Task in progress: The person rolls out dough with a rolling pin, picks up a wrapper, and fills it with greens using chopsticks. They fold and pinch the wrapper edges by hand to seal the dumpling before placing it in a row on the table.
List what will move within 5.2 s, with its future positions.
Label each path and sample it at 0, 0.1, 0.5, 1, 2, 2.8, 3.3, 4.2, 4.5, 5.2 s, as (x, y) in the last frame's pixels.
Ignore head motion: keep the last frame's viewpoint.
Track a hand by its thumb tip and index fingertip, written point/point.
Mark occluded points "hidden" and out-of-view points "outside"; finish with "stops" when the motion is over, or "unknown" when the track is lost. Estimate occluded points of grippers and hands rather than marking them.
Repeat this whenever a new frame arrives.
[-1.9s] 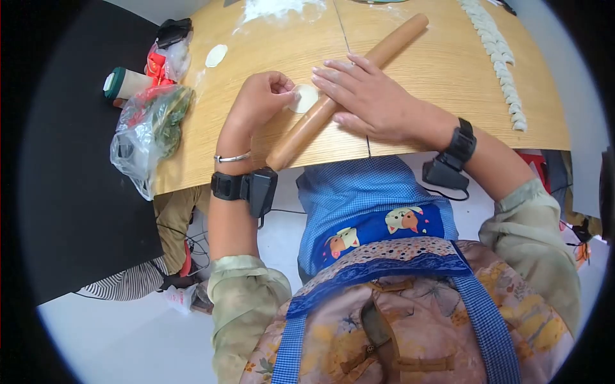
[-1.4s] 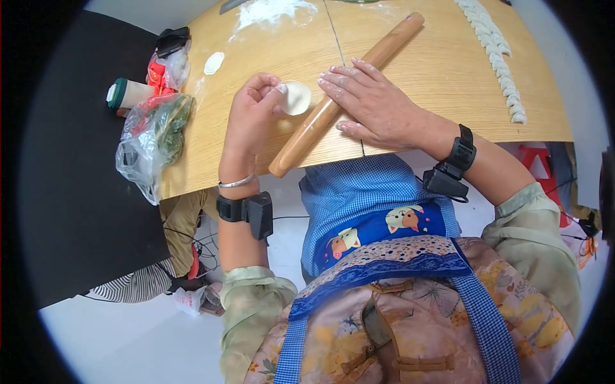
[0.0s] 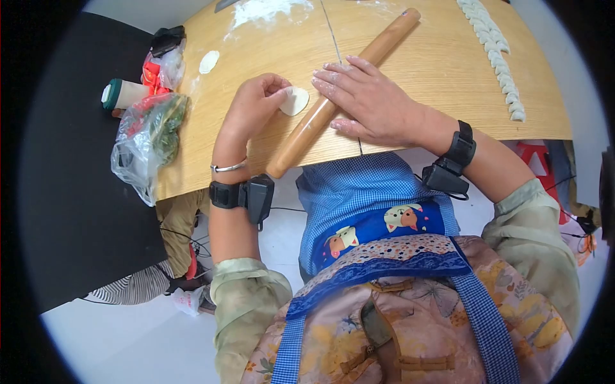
wooden rolling pin: (341, 86) (337, 84) (313, 72) (341, 90) (347, 91) (342, 90) (313, 76) (344, 93) (342, 90) outside
round dumpling wrapper: (294, 101) (294, 100) (295, 100) (296, 100) (298, 107) (297, 106) (297, 101) (300, 108) (267, 93) (266, 107)
left hand: (287, 88)/(289, 88) (283, 81)/(287, 89) (275, 70)/(284, 84) (289, 93)/(284, 93) (289, 105)/(286, 100) (287, 88)/(291, 93) (273, 82)/(282, 94) (291, 102)/(290, 99) (252, 87)/(254, 83) (254, 101)/(253, 93)
right hand: (334, 119)/(321, 80) (326, 113)/(313, 75) (281, 77)/(274, 60) (340, 120)/(322, 82) (344, 124)/(329, 84) (338, 124)/(325, 81) (275, 86)/(276, 58) (353, 94)/(335, 86) (346, 94)/(331, 88) outside

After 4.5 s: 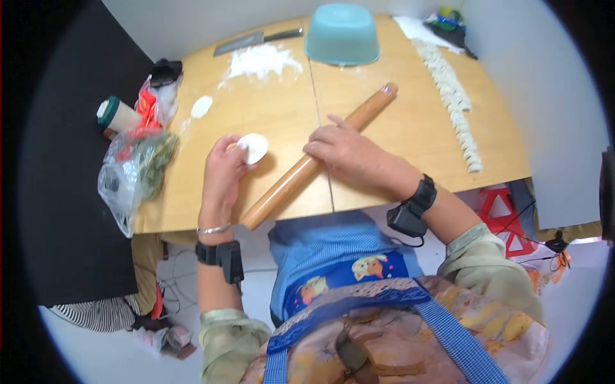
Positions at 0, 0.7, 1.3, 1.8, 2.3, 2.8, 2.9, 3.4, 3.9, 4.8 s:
wooden rolling pin: (322, 154) (326, 64) (323, 65) (335, 58) (341, 59) (352, 69) (353, 71) (347, 70) (346, 70) (293, 77)
round dumpling wrapper: (253, 148) (250, 160) (212, 115) (203, 109) (204, 110) (263, 118) (294, 134) (314, 155) (314, 155) hidden
stack of dumpling wrappers: (202, 107) (202, 107) (202, 107) (202, 107) (206, 109) (268, 116) (300, 130) (312, 151) stops
clear plastic bag with tub of chopped greens: (137, 171) (137, 171) (137, 171) (137, 171) (137, 171) (137, 171) (137, 171) (137, 171) (145, 156) (217, 142)
left hand: (244, 142)/(245, 138) (243, 154)/(242, 146) (210, 103)/(209, 102) (204, 103)/(197, 108) (210, 108)/(203, 106) (264, 105)/(264, 99) (291, 117)/(294, 112) (150, 147)/(110, 146) (138, 146)/(128, 146) (277, 136)/(246, 106)
right hand: (325, 157)/(313, 151) (316, 64)/(314, 56) (306, 68)/(301, 58) (302, 70)/(297, 63) (302, 71)/(297, 65) (304, 74)/(300, 68) (303, 74)/(300, 72) (304, 76)/(301, 71) (302, 75)/(298, 68) (286, 49)/(279, 43)

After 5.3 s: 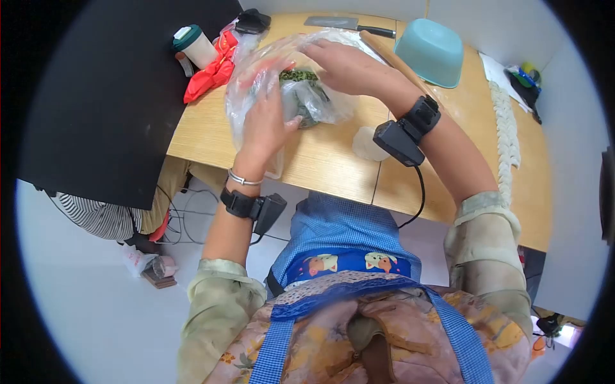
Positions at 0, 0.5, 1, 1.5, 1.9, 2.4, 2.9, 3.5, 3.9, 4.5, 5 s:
clear plastic bag with tub of chopped greens: (293, 91) (287, 94) (286, 99) (283, 100) (276, 76) (280, 73) (284, 79) (292, 76) (292, 76) (297, 78) (304, 90)
left hand: (292, 110)/(278, 72) (244, 148)/(249, 142) (299, 139)/(289, 118) (273, 146)/(272, 133) (245, 40)/(245, 35) (254, 61)/(253, 49) (289, 123)/(289, 113) (268, 51)/(270, 32) (260, 64)/(258, 58) (261, 54)/(251, 41) (337, 137)/(347, 126)
right hand: (324, 67)/(301, 50) (348, 88)/(335, 56) (329, 92)/(321, 82) (339, 114)/(332, 110) (306, 46)/(301, 40) (318, 43)/(316, 37) (346, 63)/(336, 67) (317, 43)/(316, 34) (331, 50)/(325, 40) (349, 43)/(343, 39) (370, 79)/(367, 75)

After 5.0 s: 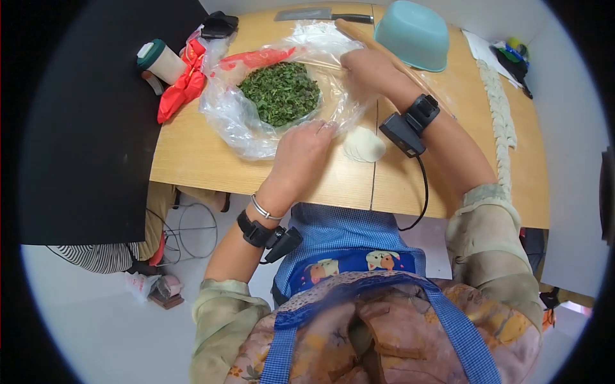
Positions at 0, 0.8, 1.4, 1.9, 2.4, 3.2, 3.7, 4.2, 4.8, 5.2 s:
stack of dumpling wrappers: (364, 145) (364, 145) (364, 145) (364, 145) (373, 160) (353, 143) (356, 151) (360, 160) stops
pair of wooden chopsticks: (322, 63) (339, 66) (338, 43) (331, 50) (330, 51) (333, 56) hidden hidden (333, 59) (337, 58)
left hand: (323, 142)/(333, 127) (335, 127)/(336, 112) (339, 120)/(348, 113) (337, 136)/(345, 129) (373, 171)/(365, 150) (358, 161)/(365, 136) unknown
right hand: (352, 71)/(348, 67) (344, 72)/(335, 72) (364, 22)/(352, 25) (358, 22)/(349, 26) (352, 28)/(342, 31) (351, 33)/(343, 38) unknown

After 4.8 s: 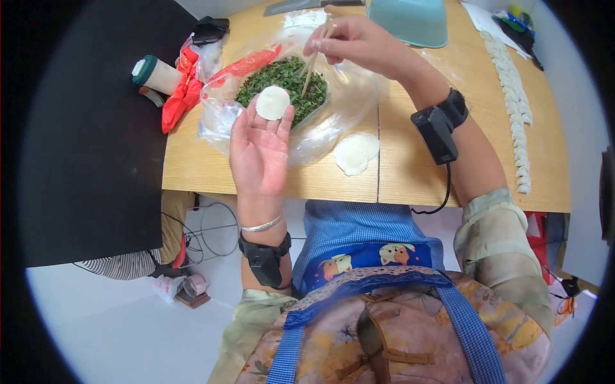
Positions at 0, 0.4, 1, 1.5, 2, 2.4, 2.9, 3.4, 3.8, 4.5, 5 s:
round dumpling wrapper: (273, 103) (272, 107) (267, 112) (275, 115) (280, 117) (281, 117) (291, 110) (288, 110) (284, 109) stops
pair of wooden chopsticks: (318, 50) (323, 48) (326, 32) (341, 36) (333, 47) (334, 41) (316, 45) (313, 60) (317, 53) (327, 49) (314, 56)
left hand: (244, 110)/(260, 93) (252, 113)/(262, 98) (242, 118)/(256, 104) (250, 122)/(265, 107) (253, 123)/(271, 110) (252, 121)/(270, 109) (262, 110)/(279, 100) (257, 111)/(278, 97) (255, 113)/(274, 99) stops
right hand: (312, 46)/(310, 53) (307, 45)/(305, 58) (318, 21)/(310, 31) (331, 15)/(334, 25) (323, 35)/(324, 44) (325, 25)/(323, 38) (318, 16)/(308, 31) (296, 52)/(293, 61) (305, 37)/(300, 52) (317, 35)/(317, 47) (302, 39)/(298, 54)

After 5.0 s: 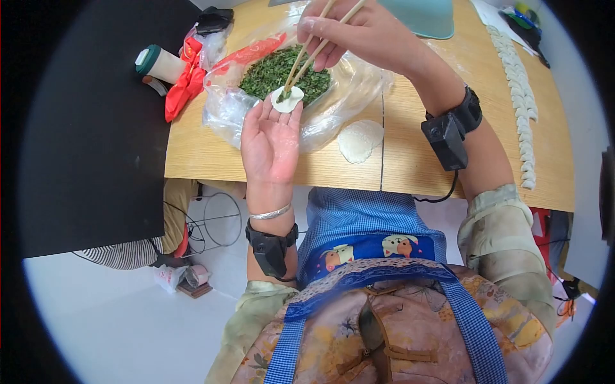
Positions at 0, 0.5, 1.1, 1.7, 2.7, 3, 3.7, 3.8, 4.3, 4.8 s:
round dumpling wrapper: (286, 99) (285, 99) (285, 99) (286, 101) (289, 92) (281, 86) (275, 78) (280, 80) (281, 81) (283, 85)
pair of wooden chopsticks: (317, 40) (327, 23) (332, 30) (331, 25) (321, 40) (319, 30) (317, 61) (317, 62) (315, 71) hidden
left hand: (258, 101)/(277, 88) (256, 101)/(275, 89) (256, 102)/(275, 90) (257, 103)/(277, 90) (274, 93)/(280, 80) (273, 89)/(276, 75) (269, 82)/(270, 67) (273, 83)/(275, 68) stops
right hand: (305, 23)/(302, 38) (321, 6)/(315, 16) (327, 20)/(323, 28) (331, 8)/(327, 16) (315, 23)/(306, 35) (325, 9)/(312, 21) (302, 69)/(292, 60) (299, 71)/(291, 63) (302, 73)/(290, 68) (294, 83)/(291, 74)

